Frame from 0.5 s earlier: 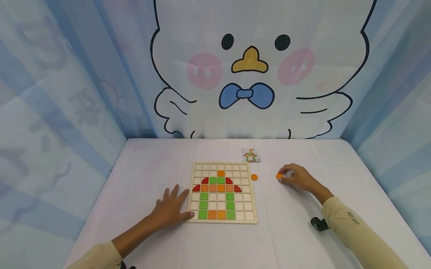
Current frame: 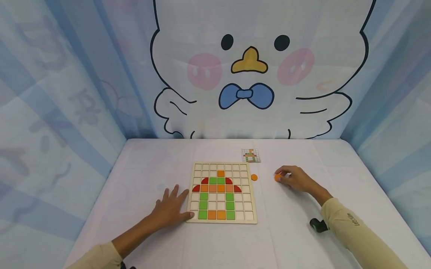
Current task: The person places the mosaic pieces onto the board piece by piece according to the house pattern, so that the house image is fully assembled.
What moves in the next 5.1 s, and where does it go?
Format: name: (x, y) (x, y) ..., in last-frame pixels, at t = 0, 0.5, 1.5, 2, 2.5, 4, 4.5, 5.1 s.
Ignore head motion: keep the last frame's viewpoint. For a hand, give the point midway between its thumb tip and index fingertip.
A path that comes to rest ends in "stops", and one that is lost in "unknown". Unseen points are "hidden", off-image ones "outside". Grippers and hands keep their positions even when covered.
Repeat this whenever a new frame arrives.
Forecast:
orange round mosaic piece: (277, 177) (271, 176) (242, 170) (228, 167) (221, 166) stops
right hand: (277, 176) (270, 174) (243, 169) (229, 166) (221, 165) (223, 166) (225, 165) (240, 168)

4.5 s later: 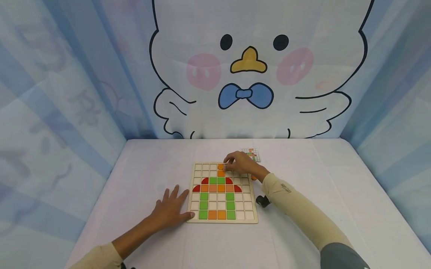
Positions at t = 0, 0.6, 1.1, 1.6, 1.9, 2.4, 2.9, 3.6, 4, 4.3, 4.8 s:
orange round mosaic piece: (253, 178) (253, 178) (253, 178) (254, 176) (254, 177) (254, 177) (255, 173) (245, 171) (237, 169) (232, 169) (229, 167)
right hand: (225, 165) (240, 168) (253, 174) (255, 177) (254, 177) (254, 177) (253, 174) (244, 170) (238, 169) (233, 168) (229, 167)

